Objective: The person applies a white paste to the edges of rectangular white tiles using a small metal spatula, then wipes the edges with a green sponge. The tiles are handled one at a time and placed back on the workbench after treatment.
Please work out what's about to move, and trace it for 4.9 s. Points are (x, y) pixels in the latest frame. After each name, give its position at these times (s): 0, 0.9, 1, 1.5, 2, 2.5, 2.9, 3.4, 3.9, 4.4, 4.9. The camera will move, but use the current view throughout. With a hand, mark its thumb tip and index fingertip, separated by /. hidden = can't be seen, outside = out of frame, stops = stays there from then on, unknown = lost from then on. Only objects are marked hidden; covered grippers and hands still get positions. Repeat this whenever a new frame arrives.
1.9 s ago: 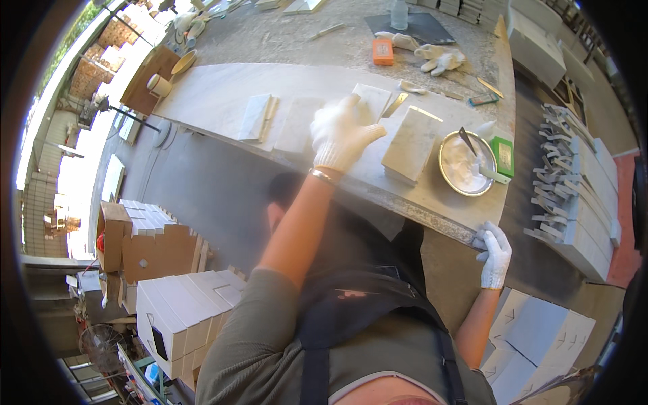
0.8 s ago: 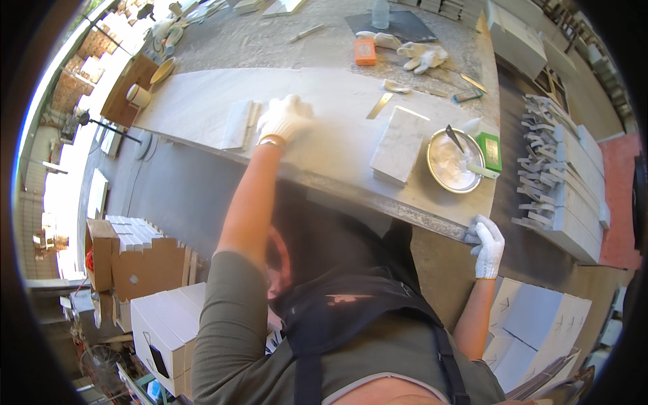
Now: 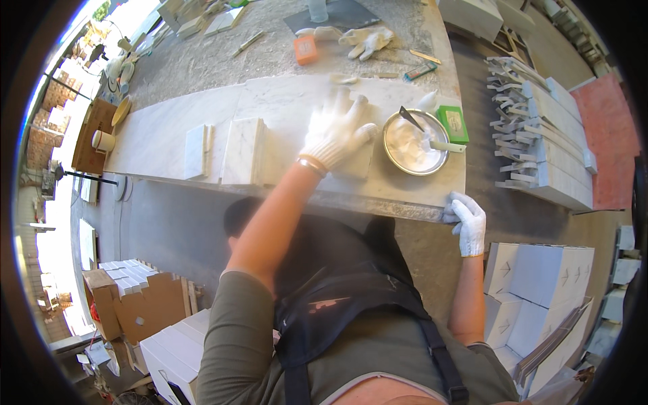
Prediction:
white marble tile: (356, 140) (357, 140) (357, 140) (359, 145) (376, 166) (375, 174) (373, 196) (388, 206) (398, 206) (413, 200) (409, 196)
left hand: (368, 128)/(359, 98) (317, 182)/(315, 163) (327, 183)/(325, 161) (333, 192)/(338, 171) (339, 191)/(362, 182) (352, 193)/(371, 184) (361, 186)/(367, 173) (380, 207)/(382, 187) (388, 208)/(387, 187) (409, 189)/(405, 180) (410, 182)/(405, 178)
right hand: (456, 201)/(453, 195) (419, 192)/(415, 177) (397, 177)/(395, 161) (374, 167)/(368, 162) (393, 200)/(382, 182) (397, 205)/(376, 195) (388, 230)/(382, 207) (386, 237)/(382, 220) (423, 215)/(421, 207) (450, 153)/(457, 139) (458, 152)/(457, 143)

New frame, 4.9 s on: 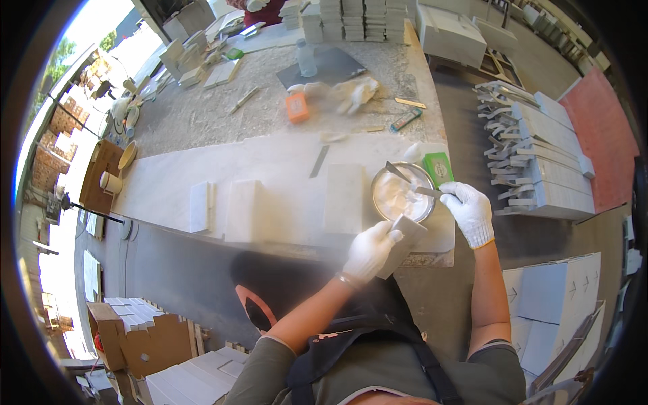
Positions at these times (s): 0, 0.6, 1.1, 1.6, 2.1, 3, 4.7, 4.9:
flat metal spatula blade: (429, 191) (429, 207) (396, 237) (402, 230) (399, 224) (419, 204) stops
right hand: (445, 198)/(443, 189) (442, 216)/(440, 212) (412, 236)/(411, 233) (418, 231)/(417, 227) (415, 224)/(413, 221) (435, 206)/(433, 201) stops

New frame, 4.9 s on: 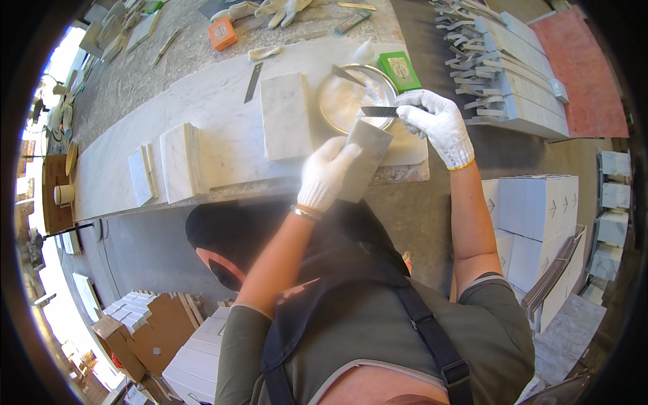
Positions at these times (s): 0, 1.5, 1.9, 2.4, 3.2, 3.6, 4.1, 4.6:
small translucent squeeze bottle: (362, 53) (369, 45) (404, 98) (400, 120) (397, 121) (398, 120) (401, 110) (368, 42)
right hand: (401, 111)/(396, 104) (364, 62)/(366, 48) (401, 114)/(398, 89) (397, 131)/(393, 114) (392, 133)/(390, 114) (396, 133)/(394, 114) (397, 120)/(392, 104) (374, 51)/(368, 39)

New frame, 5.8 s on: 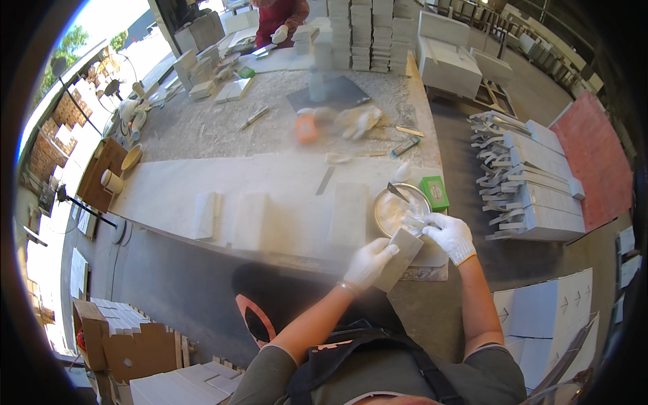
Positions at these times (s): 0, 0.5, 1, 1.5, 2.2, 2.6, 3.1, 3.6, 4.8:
right hand: (425, 230)/(426, 220) (430, 225)/(430, 217) (414, 221)/(419, 219) (426, 218)/(423, 215) (426, 222)/(423, 216) (428, 222)/(423, 216) (430, 221)/(425, 213) (420, 219)/(416, 216) (432, 220)/(427, 213)

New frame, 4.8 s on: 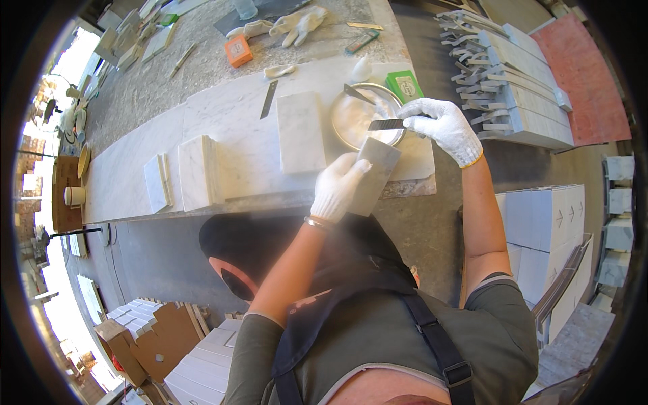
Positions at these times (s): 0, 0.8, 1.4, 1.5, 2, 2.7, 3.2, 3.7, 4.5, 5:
small translucent squeeze bottle: (361, 70) (362, 68) (396, 98) (399, 114) (406, 136) (406, 135) (406, 127) (367, 58) (353, 70) (353, 70)
right hand: (407, 124)/(400, 116) (373, 79)/(375, 56) (397, 112)/(391, 89) (401, 130)/(395, 107) (404, 146)/(399, 130) (404, 145)/(398, 131) (404, 137)/(398, 121) (369, 69)/(365, 54) (405, 127)/(408, 118) (396, 118)/(393, 112)

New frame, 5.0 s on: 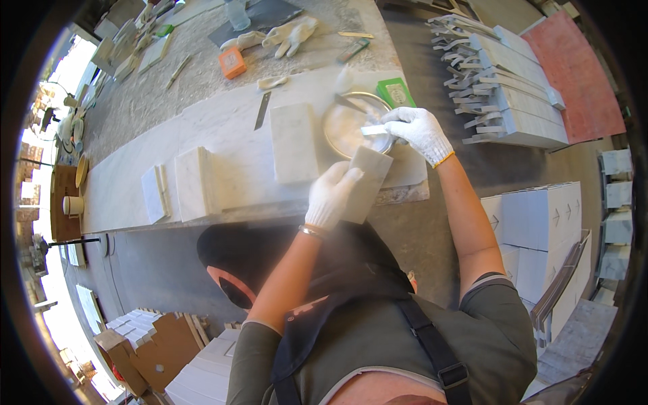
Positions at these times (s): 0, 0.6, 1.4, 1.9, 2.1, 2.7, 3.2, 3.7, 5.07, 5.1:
white marble tile: (363, 184) (363, 184) (364, 184) (366, 190) (365, 189) (368, 178) (362, 164) (318, 177) (190, 185) (190, 185)
white marble tile: (294, 143) (294, 143) (294, 143) (294, 143) (294, 143) (294, 143) (294, 143) (294, 143) (303, 163) (303, 164)
flat metal spatula blade: (377, 130) (376, 134) (380, 130) (390, 133) (386, 140) (395, 141) (401, 125) (387, 149) (298, 176) (297, 177)
left hand: (357, 172)/(354, 166) (358, 173)/(354, 168) (358, 172)/(354, 167) (357, 170)/(362, 170) (354, 168)/(362, 168) (352, 157)/(362, 159) (352, 153)/(376, 156) (311, 161)/(312, 153) (307, 138)/(306, 119) (307, 138)/(306, 120)
right hand: (387, 126)/(384, 120) (395, 131)/(389, 126) (400, 128)/(394, 120) (390, 129)/(389, 122) (384, 131)/(380, 127) (404, 133)/(396, 126) (417, 127)/(414, 115) (405, 154)/(402, 135) (341, 165)/(329, 153) (337, 166)/(324, 155)

